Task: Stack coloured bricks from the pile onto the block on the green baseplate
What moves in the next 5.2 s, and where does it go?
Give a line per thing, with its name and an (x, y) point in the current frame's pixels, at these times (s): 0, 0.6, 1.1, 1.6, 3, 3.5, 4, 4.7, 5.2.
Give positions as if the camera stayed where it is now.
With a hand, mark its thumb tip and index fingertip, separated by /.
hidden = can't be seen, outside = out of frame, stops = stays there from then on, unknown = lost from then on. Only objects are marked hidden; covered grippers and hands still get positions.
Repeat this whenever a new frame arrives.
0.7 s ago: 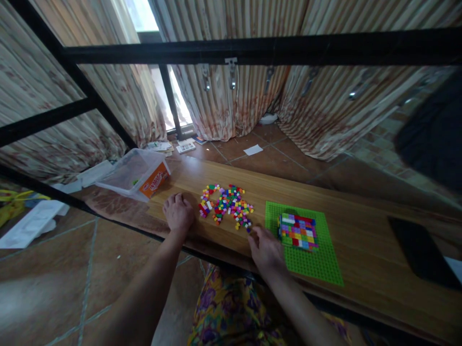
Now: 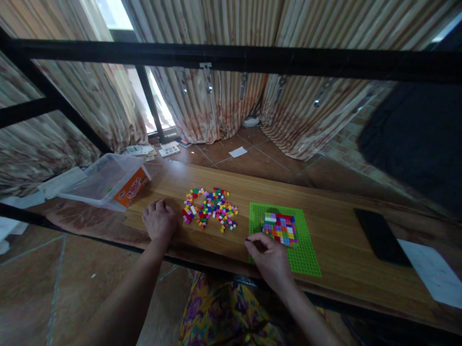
small white brick: (231, 227) (231, 227) (231, 227) (233, 224) (290, 217) stops
right hand: (248, 242)/(247, 244) (255, 244)/(249, 241) (239, 227)/(234, 225) (234, 225)/(228, 227) (293, 218)/(287, 220) (291, 218)/(287, 220) (287, 218)/(290, 213) (312, 221)/(312, 218) (254, 234)/(250, 233)

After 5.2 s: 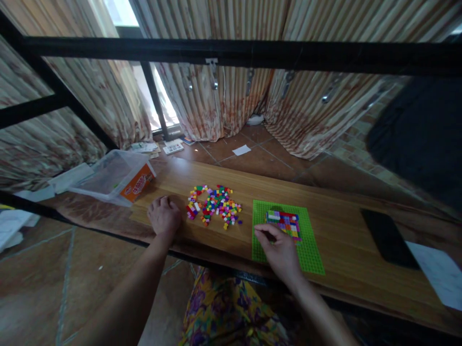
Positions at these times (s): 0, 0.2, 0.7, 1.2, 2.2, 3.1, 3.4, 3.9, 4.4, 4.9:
small purple brick: (240, 222) (240, 222) (240, 222) (240, 222) (240, 222) (240, 222) (240, 222) (240, 221) (274, 233) (300, 220)
small pale brick: hidden hidden (233, 221) (262, 222) (292, 218) hidden hidden hidden hidden hidden
right hand: (258, 232)/(254, 230) (245, 226)/(237, 227) (235, 225)/(230, 225) (265, 222)/(261, 224) (293, 216)/(291, 218) (291, 227)/(283, 220) (248, 229)/(240, 227) (243, 222)/(236, 227) (281, 237)/(272, 235) (301, 219)/(299, 218)

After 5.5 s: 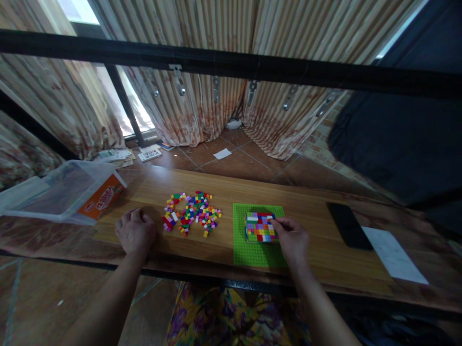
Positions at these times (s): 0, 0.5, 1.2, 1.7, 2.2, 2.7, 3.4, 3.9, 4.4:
small pink brick: hidden hidden hidden hidden (213, 227) (214, 227) (218, 229) (277, 227) (274, 223)
right hand: (273, 219)/(274, 221) (270, 219)/(273, 219) (275, 234)/(273, 233) (238, 247)/(232, 247) (220, 233)/(212, 233) (216, 229)/(211, 232) (222, 235)/(215, 234) (277, 229)/(276, 229) (275, 222)/(275, 221)

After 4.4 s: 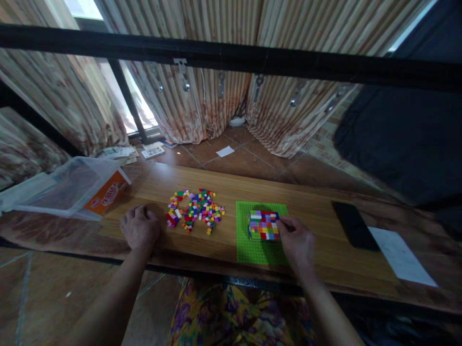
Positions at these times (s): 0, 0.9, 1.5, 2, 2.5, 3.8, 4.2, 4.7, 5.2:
small yellow brick: hidden (209, 233) (209, 233) (209, 233) (207, 229) (264, 215) stops
right hand: (279, 221)/(279, 220) (276, 220)/(277, 213) (262, 237)/(260, 230) (220, 238)/(213, 239) (207, 232)/(205, 236) (266, 214)/(263, 215) (265, 213)/(260, 215) (269, 213)/(265, 211) (266, 210)/(264, 214)

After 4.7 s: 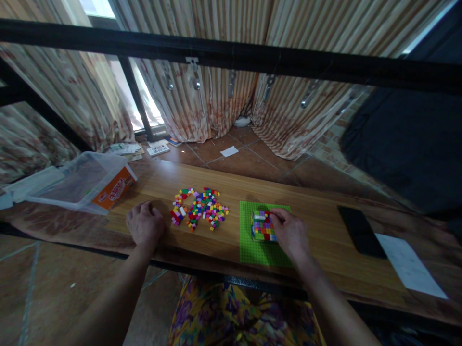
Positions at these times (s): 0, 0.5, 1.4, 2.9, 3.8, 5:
small white brick: hidden hidden hidden (204, 218) (209, 218) (265, 227)
right hand: (273, 214)/(269, 212) (271, 211)/(268, 215) (270, 211)/(269, 216) (205, 220)/(203, 221) (209, 219)/(206, 221) (265, 228)/(260, 228)

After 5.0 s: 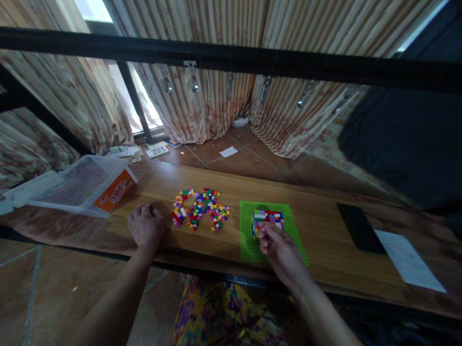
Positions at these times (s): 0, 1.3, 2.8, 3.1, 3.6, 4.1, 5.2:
small white brick: (265, 226) (225, 219) hidden hidden hidden hidden hidden
right hand: (265, 226)/(260, 227) (226, 223)/(224, 219) (188, 219)/(184, 219) (167, 227)/(166, 226) (196, 225)/(192, 229) (189, 196)/(185, 194) (186, 204)/(185, 205)

